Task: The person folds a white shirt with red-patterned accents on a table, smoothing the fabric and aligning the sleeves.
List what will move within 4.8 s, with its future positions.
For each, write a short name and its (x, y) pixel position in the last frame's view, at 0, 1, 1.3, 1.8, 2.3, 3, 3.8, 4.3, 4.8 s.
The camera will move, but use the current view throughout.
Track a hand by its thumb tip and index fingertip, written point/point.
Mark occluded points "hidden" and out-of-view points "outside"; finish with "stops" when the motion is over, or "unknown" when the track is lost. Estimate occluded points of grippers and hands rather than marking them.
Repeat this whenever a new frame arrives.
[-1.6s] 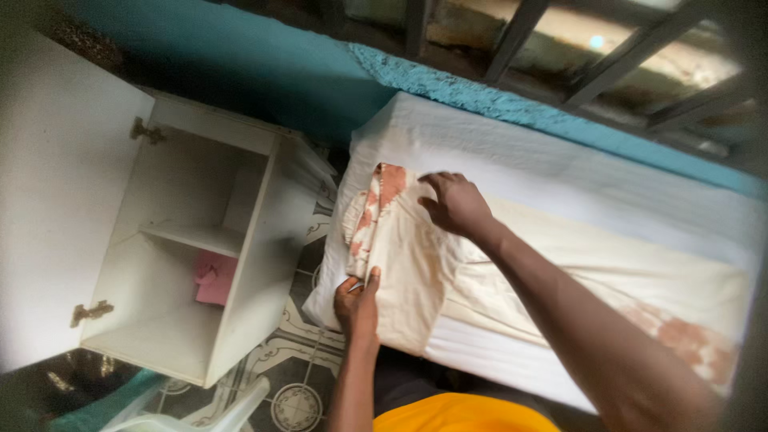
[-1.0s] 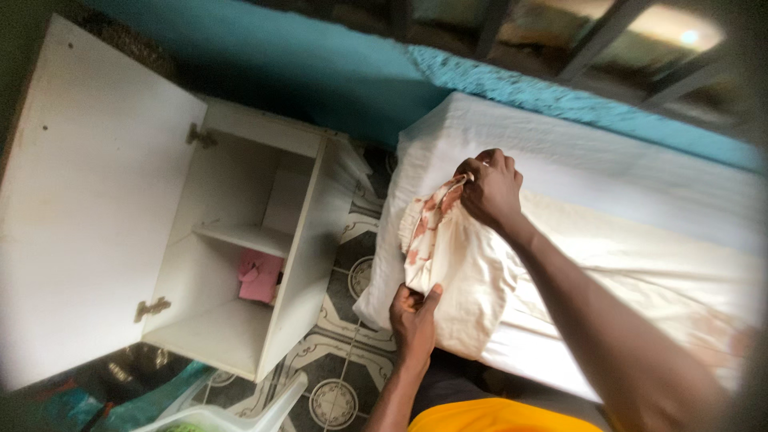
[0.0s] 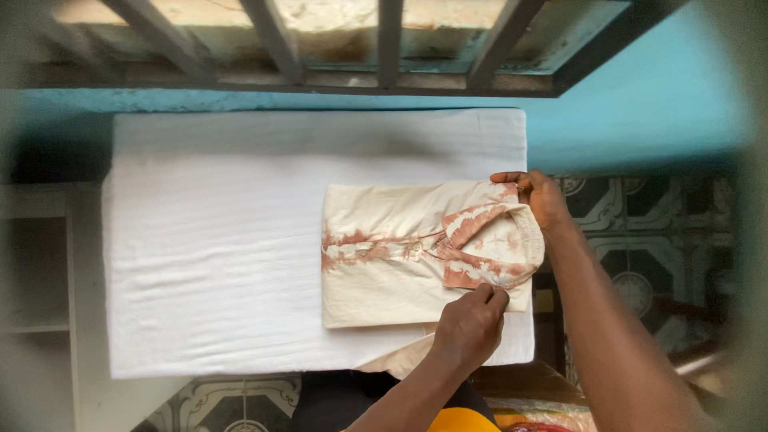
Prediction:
cream shirt with red-patterned collar and cuffs: (426, 254) (429, 255) (430, 256) (436, 249) (367, 258) (293, 248) (309, 251) (318, 256) (322, 253)
left hand: (500, 313)/(500, 305) (502, 308)/(497, 295) (496, 308)/(502, 302) (493, 309)/(491, 298) (308, 330)/(302, 315) (157, 329)/(176, 333) (186, 323)/(186, 329) (129, 226)/(134, 230) (134, 206)/(134, 208)
right hand: (512, 180)/(495, 178) (544, 172)/(514, 189) (518, 179)/(511, 194) (517, 191)/(522, 191) (341, 180)/(352, 155) (187, 261)/(201, 250) (277, 371)/(284, 362) (446, 237)/(458, 231) (464, 231)/(486, 227)

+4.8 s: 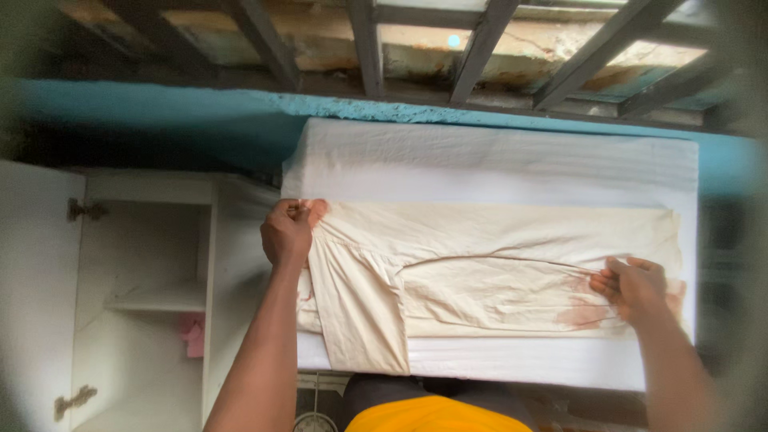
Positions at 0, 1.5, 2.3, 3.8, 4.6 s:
cream shirt with red-patterned collar and cuffs: (480, 271) (503, 287) (532, 274) (509, 291) (516, 287)
left hand: (306, 207)/(301, 208) (495, 284)/(494, 279) (544, 269)/(522, 221) (446, 297)/(449, 287) (524, 274)/(508, 233)
right hand: (612, 264)/(628, 261) (633, 290)/(656, 290) (644, 256)/(686, 226) (634, 318)/(619, 300) (632, 264)/(661, 232)

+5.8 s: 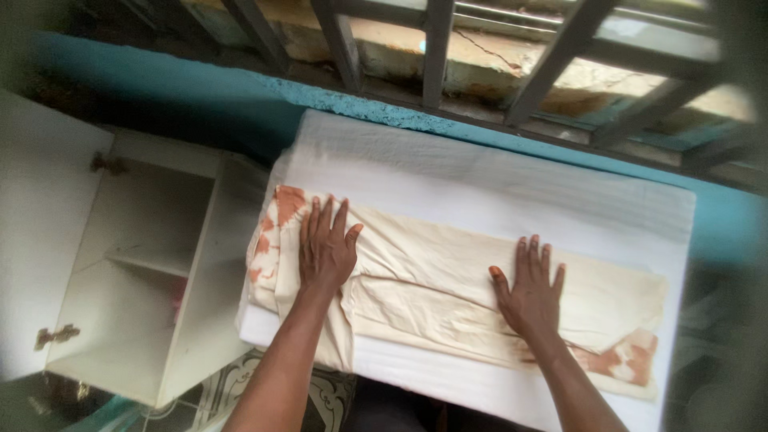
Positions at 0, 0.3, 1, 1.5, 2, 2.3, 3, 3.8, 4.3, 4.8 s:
cream shirt with red-patterned collar and cuffs: (444, 288) (437, 279) (426, 281) (428, 283) (432, 296) (439, 287) (481, 291) (459, 283) (440, 285) (442, 294)
left hand: (355, 221)/(347, 204) (340, 234)/(291, 178) (284, 193)/(280, 169) (359, 260)/(341, 190) (353, 249)/(341, 198) (364, 242)/(348, 193) (502, 280)/(490, 233) (394, 362)/(380, 327) (305, 327)/(285, 316) (303, 325)/(298, 323)
right hand: (495, 271)/(525, 239) (499, 259)/(549, 229) (499, 265)/(550, 235) (490, 254)/(541, 230) (422, 262)/(455, 220) (569, 285)/(625, 273) (600, 310)/(652, 288) (605, 291)/(655, 267) (540, 296)/(560, 282) (354, 325)/(369, 325)

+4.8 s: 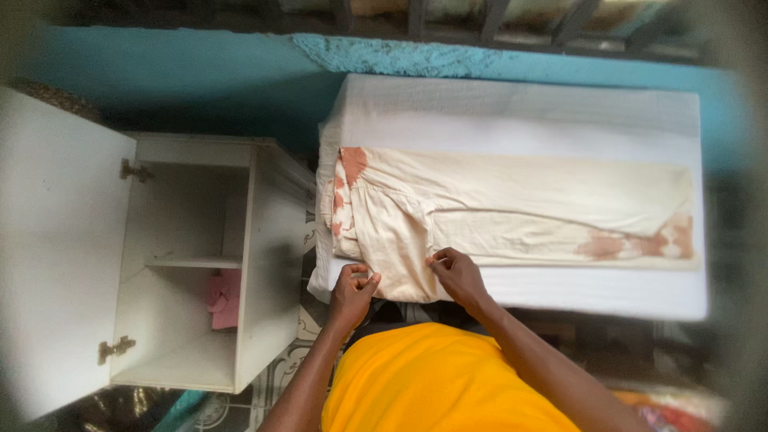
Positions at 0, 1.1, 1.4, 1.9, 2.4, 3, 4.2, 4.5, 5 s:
cream shirt with red-patterned collar and cuffs: (504, 211) (503, 201) (504, 202) (502, 206) (504, 206) (502, 204) (501, 203) (519, 202) (503, 207)
left hand: (377, 273)/(368, 276) (388, 242)/(396, 240) (409, 259)/(408, 271) (424, 281)/(423, 281) (409, 227)/(421, 231) (379, 205)/(374, 223) (401, 152)/(384, 155) (479, 181)/(458, 157) (434, 193)/(406, 161)
right hand: (428, 260)/(436, 261) (426, 264)/(414, 262) (443, 248)/(427, 252) (461, 232)/(441, 238) (460, 294)/(426, 238) (546, 238)/(546, 221) (673, 225)/(676, 220) (605, 195)/(627, 172) (547, 217)/(565, 174)

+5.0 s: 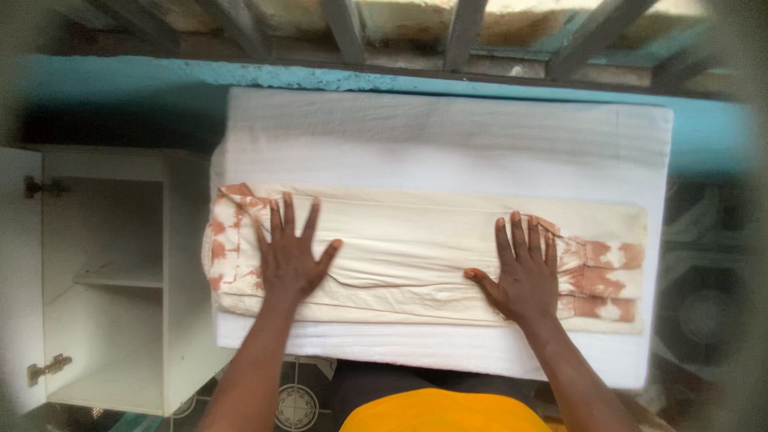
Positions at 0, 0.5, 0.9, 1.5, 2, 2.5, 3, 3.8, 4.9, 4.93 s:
cream shirt with red-patterned collar and cuffs: (420, 258) (420, 261) (428, 261) (427, 258) (425, 260) (428, 254) (429, 251) (419, 257) (337, 249) (327, 245)
left hand: (342, 240)/(318, 199) (406, 242)/(398, 206) (431, 247)/(415, 204) (318, 212)/(280, 177) (411, 230)/(402, 195) (386, 219)/(366, 179) (235, 184)/(206, 164) (236, 295)/(245, 306) (217, 288)/(219, 286) (198, 288)/(201, 287)
right hand: (468, 273)/(499, 220) (415, 263)/(437, 217) (500, 266)/(551, 217) (502, 248)/(552, 210) (455, 243)/(489, 191) (529, 225)/(573, 189) (533, 217)/(578, 182) (351, 258)/(356, 249) (212, 163)/(218, 162) (197, 160)/(206, 159)

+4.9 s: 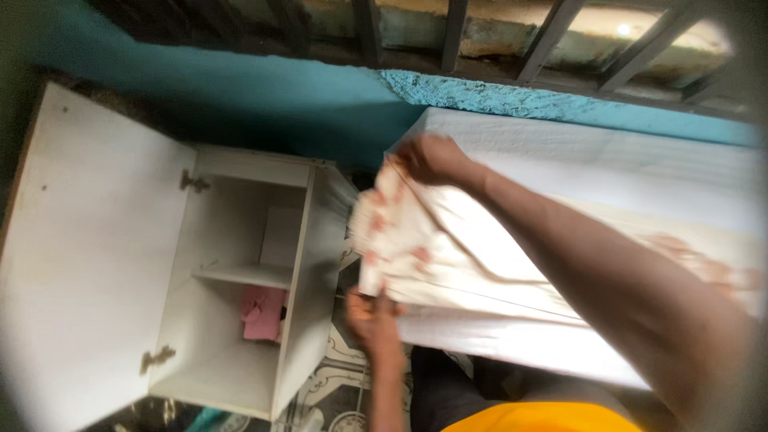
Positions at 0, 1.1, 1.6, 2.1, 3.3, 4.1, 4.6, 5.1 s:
cream shirt with red-patterned collar and cuffs: (540, 258) (611, 292) (623, 294) (592, 301) (585, 287) (595, 291) (582, 294) (589, 286)
left hand: (385, 288)/(380, 289) (699, 386)/(700, 384) (623, 359)/(610, 354) (503, 314)/(475, 303) (602, 313)/(617, 298) (582, 319)/(611, 294) (540, 283)/(526, 241) (535, 267)/(530, 229)
right hand: (400, 165)/(400, 166) (712, 254)/(687, 254) (723, 308)/(724, 309) (639, 320)/(642, 307) (632, 296)/(633, 292) (628, 321)/(637, 300) (598, 330)/(600, 298) (553, 265)/(572, 235)

